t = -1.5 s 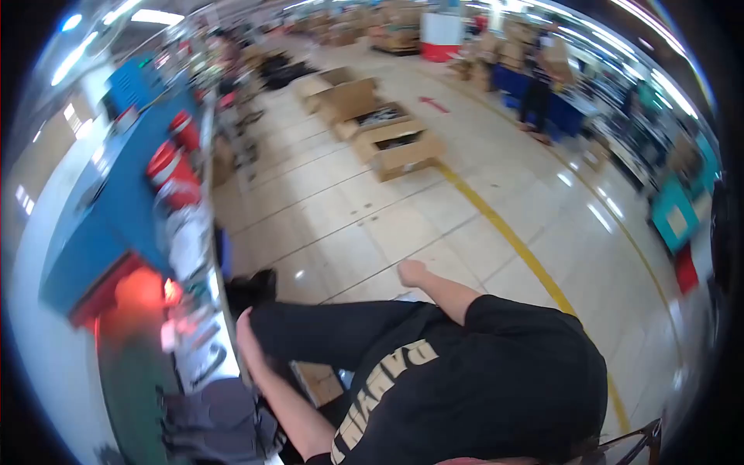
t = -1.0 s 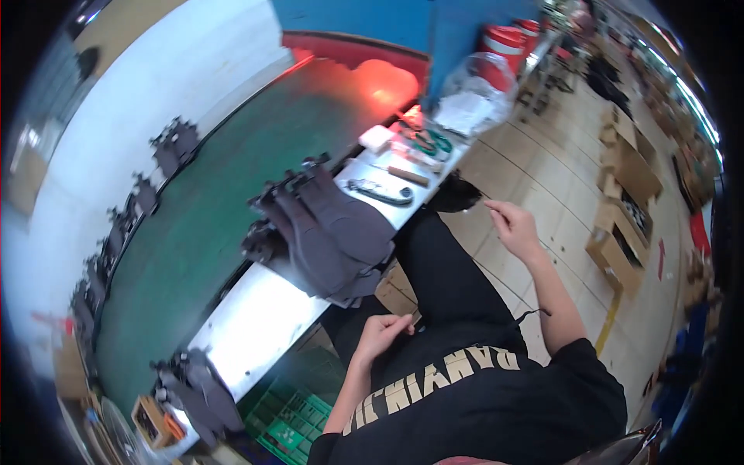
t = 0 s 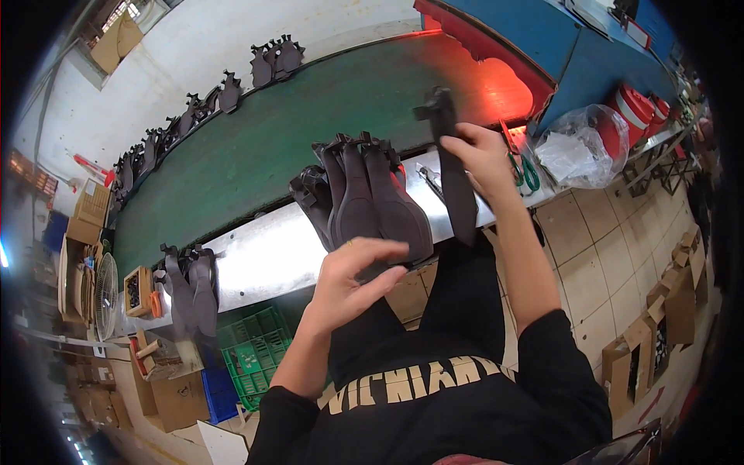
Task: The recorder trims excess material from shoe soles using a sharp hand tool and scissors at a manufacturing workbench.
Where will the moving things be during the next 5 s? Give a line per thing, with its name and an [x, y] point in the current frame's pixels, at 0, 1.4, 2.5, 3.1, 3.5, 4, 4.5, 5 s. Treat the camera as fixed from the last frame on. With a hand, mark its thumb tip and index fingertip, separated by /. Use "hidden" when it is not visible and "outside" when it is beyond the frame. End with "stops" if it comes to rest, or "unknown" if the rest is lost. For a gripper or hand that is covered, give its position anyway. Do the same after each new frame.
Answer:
dark gray rubber sole-shaped strap: [455, 177] [347, 326] [372, 346] [375, 355] [378, 353] [381, 350] [398, 331] [399, 329]
thin metal file with wooden handle: hidden [463, 168] [381, 328] [386, 331] [386, 329] [385, 331] [398, 317] [390, 320]
left hand: [401, 280]/[405, 257] [356, 337]/[360, 304] [380, 344]/[378, 331] [385, 352]/[381, 342] [386, 354]/[382, 342] [383, 349]/[383, 338] [390, 343]/[391, 325] [392, 344]/[395, 324]
right hand: [445, 140]/[445, 139] [474, 167]/[472, 158] [389, 332]/[370, 303] [393, 335]/[372, 315] [393, 333]/[373, 315] [392, 334]/[372, 314] [400, 321]/[386, 305] [399, 325]/[382, 309]

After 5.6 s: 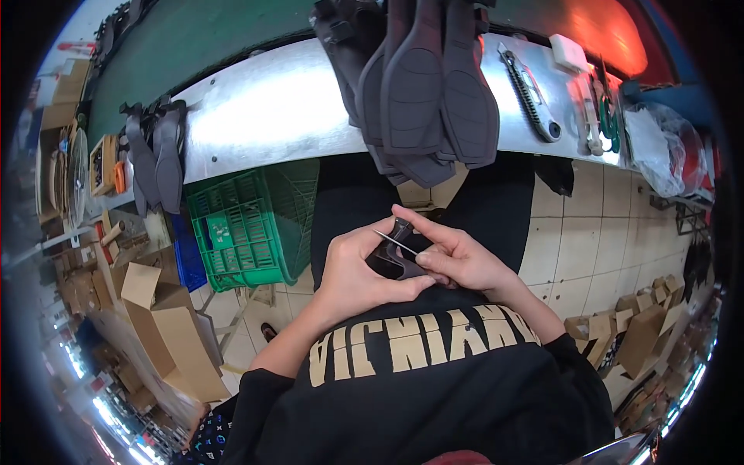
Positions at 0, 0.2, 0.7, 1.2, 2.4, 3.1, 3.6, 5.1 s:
dark gray rubber sole-shaped strap: [395, 263] [402, 263] [404, 248] [389, 238] [384, 245] [383, 245] [369, 246] [370, 248]
thin metal file with wooden handle: [413, 252] [419, 243] [423, 235] [421, 214] [416, 227] [415, 227] [405, 219] [413, 227]
left hand: [424, 278]/[407, 246] [422, 278]/[406, 249] [429, 269]/[414, 203] [374, 199]/[379, 158] [368, 195]/[377, 176] [374, 194]/[377, 170] [357, 196]/[366, 173] [359, 194]/[373, 176]
right hand: [421, 259]/[396, 210] [425, 254]/[404, 210] [431, 235]/[409, 191] [402, 241]/[397, 236] [401, 239]/[407, 245] [398, 239]/[408, 246] [387, 245]/[402, 250] [387, 245]/[403, 253]

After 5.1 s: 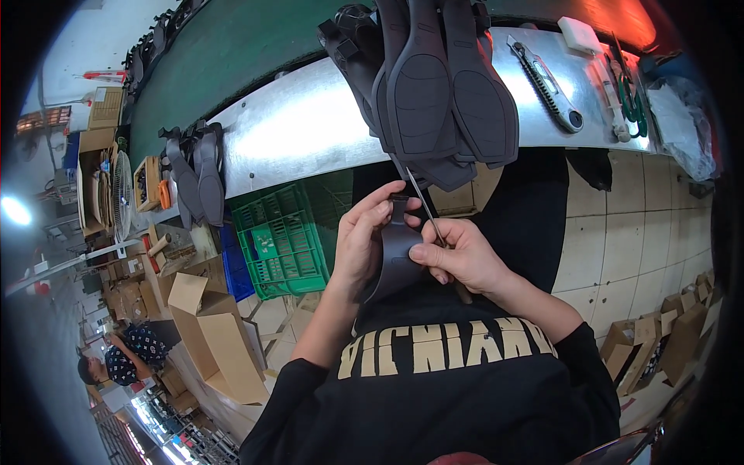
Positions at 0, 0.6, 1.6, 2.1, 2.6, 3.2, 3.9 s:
dark gray rubber sole-shaped strap: [398, 253] [409, 271] [412, 279] [410, 283] [395, 281] [405, 288] [411, 285]
thin metal file with wooden handle: [437, 231] [426, 246] [429, 252] [432, 249] [424, 256] stops
left hand: [385, 202]/[400, 184] [392, 202]/[419, 211] [387, 211]/[415, 227] [393, 218]/[420, 232] [393, 219]/[420, 225] [391, 231]/[412, 242] [391, 233]/[416, 231]
right hand: [412, 250]/[429, 257] [437, 249]/[419, 199] [435, 259]/[416, 218] [438, 255]/[418, 220] [432, 263]/[415, 222] [432, 262]/[412, 231] [430, 261]/[413, 227]

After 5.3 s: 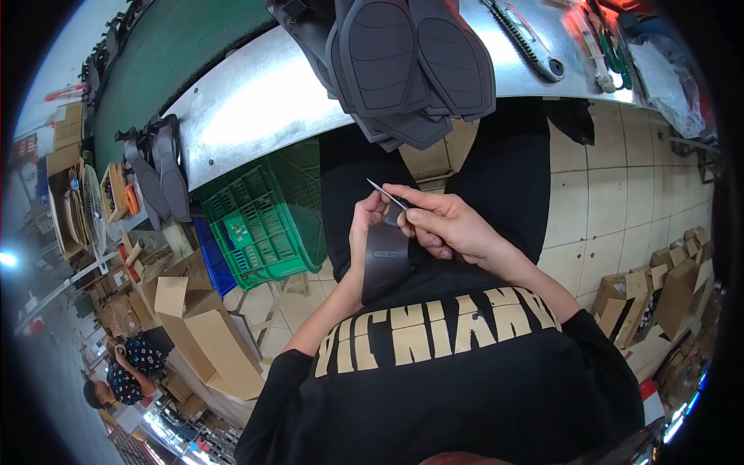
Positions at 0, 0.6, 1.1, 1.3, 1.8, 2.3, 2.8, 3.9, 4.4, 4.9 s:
dark gray rubber sole-shaped strap: [386, 255] [392, 226] [410, 224] [409, 222] [349, 218] [367, 221] [397, 231] [419, 237] stops
thin metal file with wooden handle: [403, 207] [440, 162] [427, 165] [426, 164] [499, 6] [482, 30] stops
silver and black utility knife: [524, 40] [524, 40] [524, 40] [524, 40] [524, 40] [504, 20] [563, 66] [449, 208] stops
left hand: [371, 193]/[392, 195] [335, 157]/[366, 137] [382, 184]/[391, 144] [384, 179]/[389, 145] [311, 176]/[309, 141] [354, 181]/[363, 149] [389, 187]/[407, 174] [404, 195]/[412, 171] stops
right hand: [410, 215]/[390, 187] [413, 183]/[393, 156] [396, 179]/[388, 158] [397, 178]/[386, 157] [510, 16]/[501, 6] [501, 16]/outside [552, 27]/[548, 19] [443, 221]/[420, 175] stops

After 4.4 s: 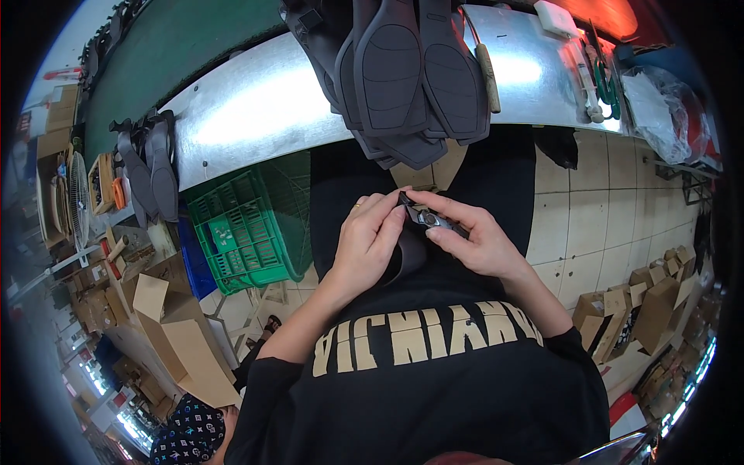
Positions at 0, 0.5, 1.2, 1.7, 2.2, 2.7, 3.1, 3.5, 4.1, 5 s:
dark gray rubber sole-shaped strap: [409, 251] [410, 252] [408, 249] [399, 256] [392, 254] [378, 252] [380, 252] [373, 254] [395, 232] [396, 231]
silver and black utility knife: [438, 223] [439, 223] [416, 220] [472, 195] [529, 56] [509, 44] [530, 66] stops
left hand: [399, 211]/[408, 190] [400, 212]/[408, 191] [392, 212]/[400, 195] [383, 218]/[394, 201] [388, 213]/[400, 196] [368, 199]/[387, 201] [374, 209]/[391, 196] [369, 212]/[384, 202] [396, 255]/[384, 174] [406, 254]/[383, 181]
right hand: [434, 234]/[414, 194] [434, 234]/[414, 195] [424, 231]/[406, 201] [469, 204]/[458, 165] [519, 52]/[523, 25] [517, 34]/[520, 8] [447, 191]/[436, 185] [398, 223]/[396, 222] [392, 191]/[375, 184] [390, 198]/[374, 196]

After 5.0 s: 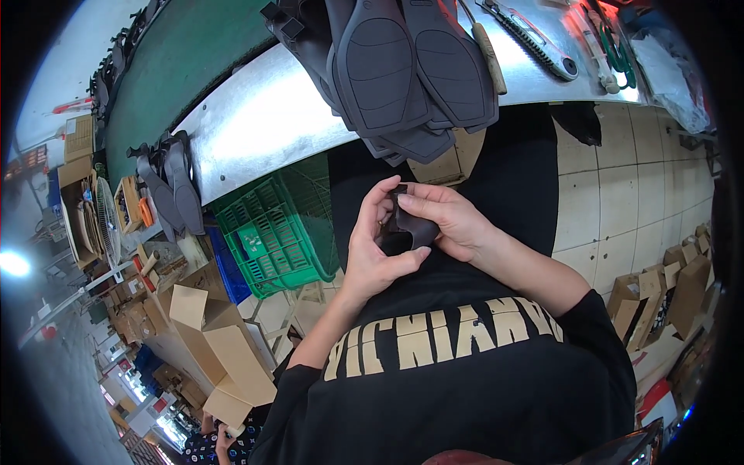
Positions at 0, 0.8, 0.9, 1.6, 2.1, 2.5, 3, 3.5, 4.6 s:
left hand: [424, 251]/[395, 178] [427, 252]/[401, 185] [428, 253]/[405, 187] [427, 245]/[401, 186] [429, 245]/[402, 184] [432, 240]/[407, 184] [406, 260]/[385, 188] [415, 257]/[394, 187] [405, 264]/[386, 194]

